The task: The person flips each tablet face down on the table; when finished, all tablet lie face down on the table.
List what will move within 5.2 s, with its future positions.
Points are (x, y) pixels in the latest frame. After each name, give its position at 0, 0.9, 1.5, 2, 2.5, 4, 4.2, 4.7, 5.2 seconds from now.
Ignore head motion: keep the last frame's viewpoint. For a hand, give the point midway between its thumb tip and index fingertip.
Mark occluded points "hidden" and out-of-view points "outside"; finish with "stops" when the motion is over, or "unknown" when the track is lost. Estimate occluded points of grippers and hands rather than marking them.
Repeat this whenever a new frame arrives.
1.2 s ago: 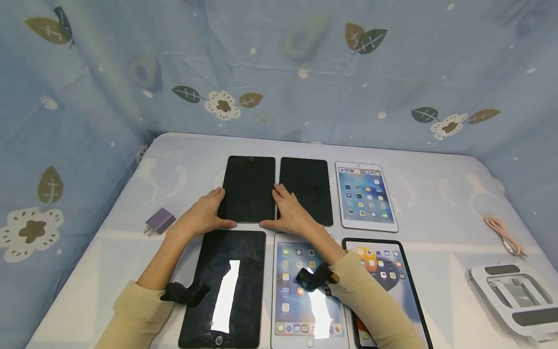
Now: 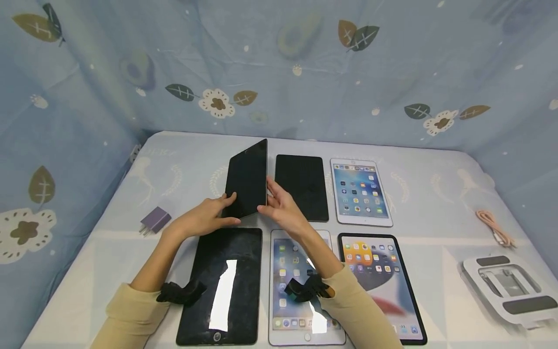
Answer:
small space-gray tablet: (248, 179) (256, 174) (263, 170) (256, 171) (244, 174) (239, 184) stops
left hand: (234, 206) (247, 204) (252, 204) (246, 192) (227, 188) (210, 203) (212, 203) (217, 206) (266, 213)
right hand: (259, 191) (259, 186) (257, 185) (251, 187) (245, 205) (249, 214) (249, 215) (250, 215) (288, 209)

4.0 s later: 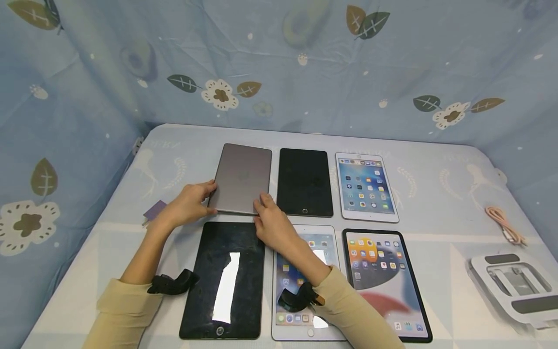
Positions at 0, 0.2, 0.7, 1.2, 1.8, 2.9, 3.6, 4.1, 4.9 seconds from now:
small space-gray tablet: (304, 181) (304, 181) (304, 181) (304, 181) (306, 182) (306, 175) (328, 170) (333, 167) (338, 166)
left hand: (213, 198) (215, 198) (220, 201) (269, 208) (283, 210) (286, 210) (312, 211) (323, 211) (330, 213)
right hand: (253, 209) (252, 210) (253, 210) (292, 204) (327, 201) (330, 188) (346, 177) (348, 175) (350, 174)

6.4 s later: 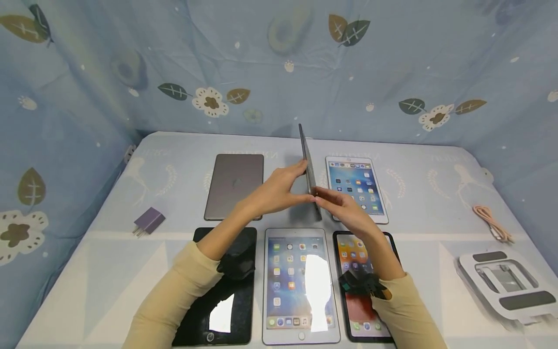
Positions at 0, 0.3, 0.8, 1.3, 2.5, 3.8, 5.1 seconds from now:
small space-gray tablet: (310, 172) (305, 174) (300, 178) (298, 184) stops
left hand: (309, 178) (298, 180) (282, 192) (276, 202) (276, 204) (310, 215) (337, 218)
right hand: (314, 194) (311, 199) (309, 204) (309, 208) (312, 208) (327, 201) (376, 206)

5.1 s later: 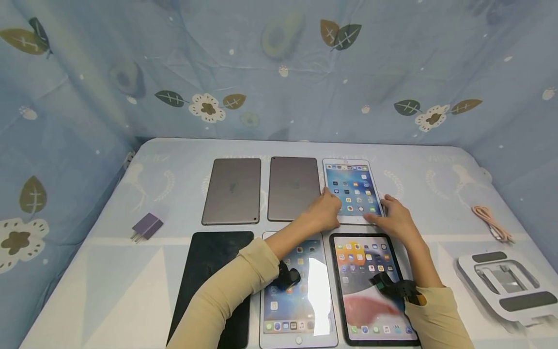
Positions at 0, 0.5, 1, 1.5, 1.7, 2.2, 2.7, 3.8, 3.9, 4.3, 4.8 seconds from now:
small white and gold tablet: (353, 191) (353, 190) (355, 186) (365, 181) (367, 180) (371, 179) (365, 178) (346, 183) (346, 183) (349, 187) (349, 191)
left hand: (334, 220) (334, 221) (335, 220) (349, 221) (352, 221) (363, 224) (379, 189) (336, 201) (334, 203) (331, 212) (328, 219)
right hand: (373, 208) (374, 205) (382, 194) (393, 183) (393, 181) (389, 180) (381, 182) (348, 205) (349, 206) (353, 209) (353, 212)

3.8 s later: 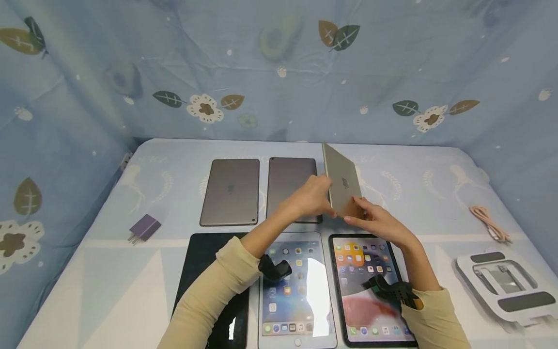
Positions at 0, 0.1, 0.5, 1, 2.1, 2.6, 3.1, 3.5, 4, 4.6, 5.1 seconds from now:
left hand: (335, 202) (333, 204) (330, 213) (327, 220) (329, 220) (329, 228) (308, 241) (253, 250) (199, 270) (199, 275) (203, 272)
right hand: (346, 206) (348, 207) (351, 209) (352, 212) (354, 213) (354, 213) (343, 215) (302, 227) (246, 256) (240, 254) (232, 243)

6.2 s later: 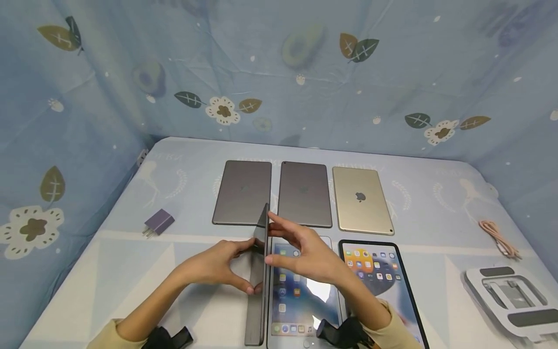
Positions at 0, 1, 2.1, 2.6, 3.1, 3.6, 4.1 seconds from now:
large space-gray tablet: (258, 276) (264, 276) (236, 280) (229, 284) stops
left hand: (253, 262) (259, 266) (213, 259) (202, 273) (225, 270) (271, 277) (275, 285)
right hand: (264, 235) (264, 236) (253, 273) (254, 282) (257, 282) (308, 258) (323, 255)

